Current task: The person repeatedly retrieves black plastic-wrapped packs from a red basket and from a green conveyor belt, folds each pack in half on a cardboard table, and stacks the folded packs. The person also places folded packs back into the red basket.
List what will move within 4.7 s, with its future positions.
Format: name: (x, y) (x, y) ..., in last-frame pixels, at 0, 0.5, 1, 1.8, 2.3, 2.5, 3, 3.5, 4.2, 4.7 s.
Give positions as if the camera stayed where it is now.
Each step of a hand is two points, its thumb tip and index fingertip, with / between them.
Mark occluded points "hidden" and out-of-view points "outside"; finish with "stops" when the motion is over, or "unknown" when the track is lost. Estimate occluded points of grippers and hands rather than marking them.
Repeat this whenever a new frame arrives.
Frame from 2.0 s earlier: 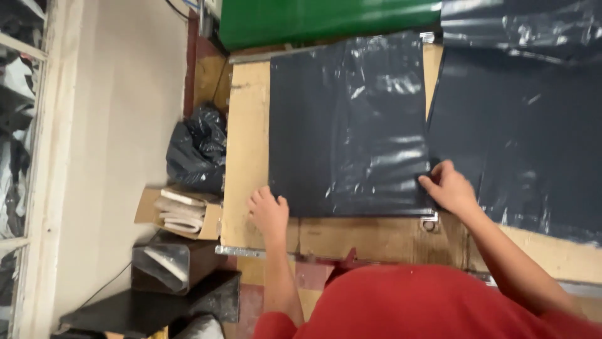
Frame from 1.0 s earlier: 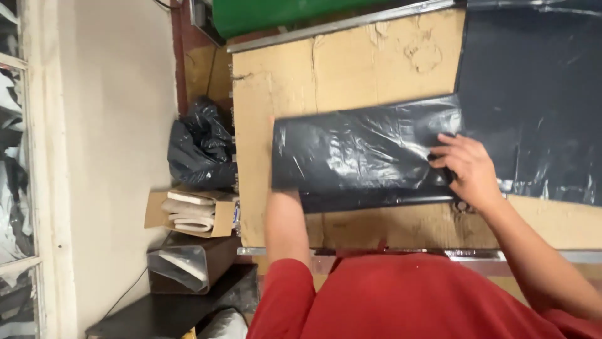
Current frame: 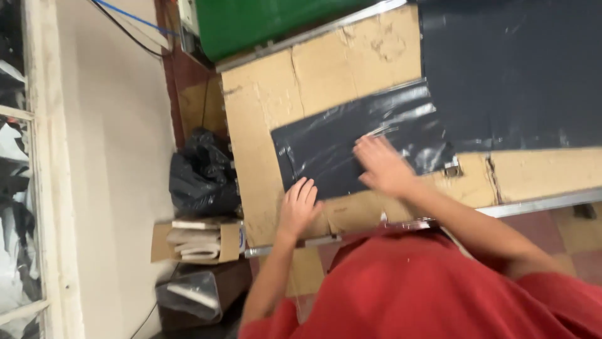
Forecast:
black plastic bag pack: (362, 141) (360, 144) (335, 158) (340, 149) stops
black plastic bag pack: (515, 68) (515, 68) (499, 66) (500, 47) (489, 84) (466, 67) (453, 62) (449, 68) (445, 94) (443, 106)
left hand: (327, 207)/(314, 189) (303, 148)/(309, 145) (321, 156)/(304, 143) (464, 157)/(474, 140) (568, 142)/(551, 140) outside (414, 70)/(406, 78) (431, 129)/(413, 131) (576, 147)/(582, 112) (579, 128)/(576, 101)
right hand: (363, 175)/(359, 146) (388, 165)/(384, 170) (590, 107)/outside outside outside outside outside outside (582, 86)/(575, 54) outside

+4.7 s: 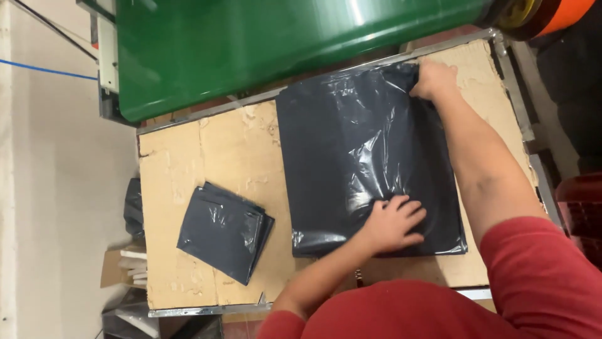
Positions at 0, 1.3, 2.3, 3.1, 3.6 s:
black plastic bag pack: (369, 162) (371, 200) (414, 207) (359, 234) (229, 226)
left hand: (422, 238)/(425, 210) (334, 211)/(318, 183) (362, 201)/(352, 206) (291, 252)/(281, 249) (193, 220)/(182, 221)
right hand: (412, 94)/(421, 76) (406, 183)/(426, 152) (441, 240)/(434, 244) (389, 224)/(389, 207) (255, 230)/(260, 224)

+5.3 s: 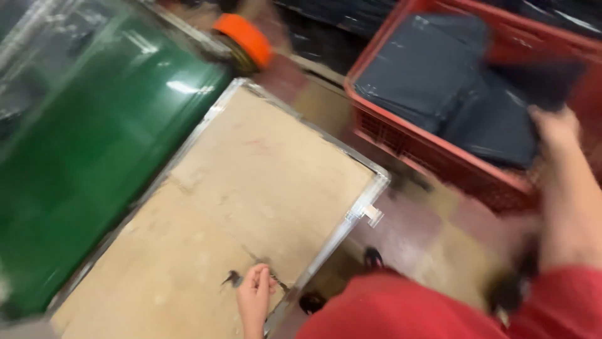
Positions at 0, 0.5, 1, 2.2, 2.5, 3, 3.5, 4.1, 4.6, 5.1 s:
left hand: (265, 271)/(269, 268) (254, 287)/(256, 285) (206, 290)/(210, 294) (177, 265)/(177, 273) (177, 264)/(179, 271) (177, 265)/(177, 274) (178, 264)/(178, 272) (179, 264)/(179, 272) (179, 263)/(180, 271) (178, 220)/(181, 222)

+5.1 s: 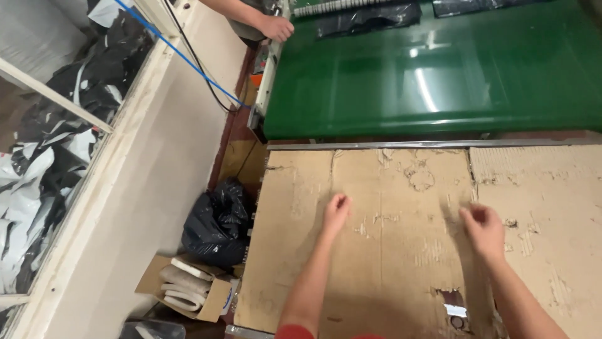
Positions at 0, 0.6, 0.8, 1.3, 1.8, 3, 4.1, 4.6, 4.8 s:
black plastic bag pack: (367, 19) (367, 19) (366, 79) (343, 231) (353, 269) (361, 219) (344, 281) (344, 284) (351, 280)
black plastic bag pack: (484, 6) (484, 6) (501, 66) (513, 201) stops
left hand: (349, 200)/(349, 202) (323, 144)/(339, 149) (336, 157)/(336, 158) (325, 332)/(317, 300) (320, 192)/(306, 166) (391, 246)/(385, 218) (323, 233)/(315, 216) (312, 301)/(299, 262) (305, 308)/(301, 304)
right hand: (463, 210)/(471, 208) (526, 130)/(501, 147) (520, 156)/(519, 150) (435, 293)/(472, 252) (430, 225)/(431, 221) (406, 177)/(424, 155) (371, 276)/(383, 260) (384, 250)/(403, 224) (319, 335)/(326, 282)

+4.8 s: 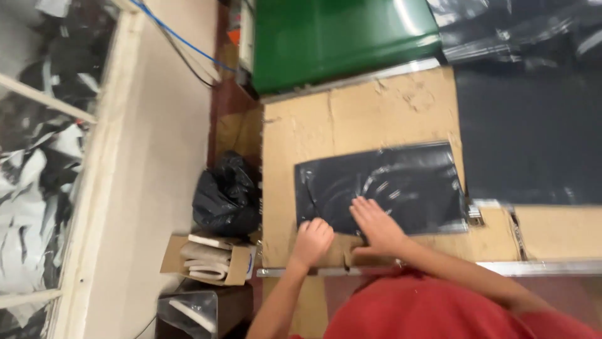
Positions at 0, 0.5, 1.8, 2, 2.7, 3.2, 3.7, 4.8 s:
black plastic bag pack: (379, 190) (386, 196) (365, 205) stops
black plastic bag pack: (529, 94) (529, 94) outside outside (557, 100) (546, 92) (537, 91) (534, 130)
left hand: (335, 236)/(329, 234) (334, 189)/(349, 195) (495, 204)/(516, 186) (557, 279)/(575, 262) (519, 49)/(509, 44) (494, 66)/(467, 50) (458, 166)/(455, 174) outside/(593, 156)
right hand: (353, 257)/(351, 209) (413, 215)/(409, 222) outside outside outside outside outside (572, 59)/(588, 30)

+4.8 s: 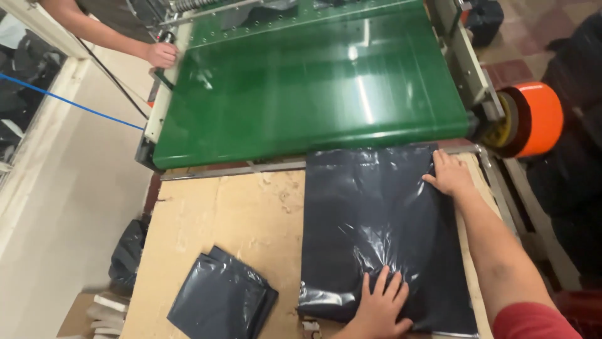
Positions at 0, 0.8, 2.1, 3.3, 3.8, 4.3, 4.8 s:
black plastic bag pack: (223, 297) (223, 297) (223, 297) (223, 297) (223, 297) (227, 302) (248, 291)
black plastic bag pack: (384, 240) (383, 267) (393, 280) (438, 290) (452, 317) (338, 306) (279, 333)
left hand: (408, 323)/(406, 285) (295, 188)/(328, 197) (335, 326)/(328, 323) (398, 260)/(379, 257) (419, 307)/(407, 299) (199, 299)/(194, 292) (193, 291)/(183, 289)
right hand: (422, 175)/(436, 151) (452, 285)/(451, 281) (389, 298)/(395, 266) (464, 330)/(458, 328) (460, 334)/(470, 334) (365, 306)/(368, 305) outside

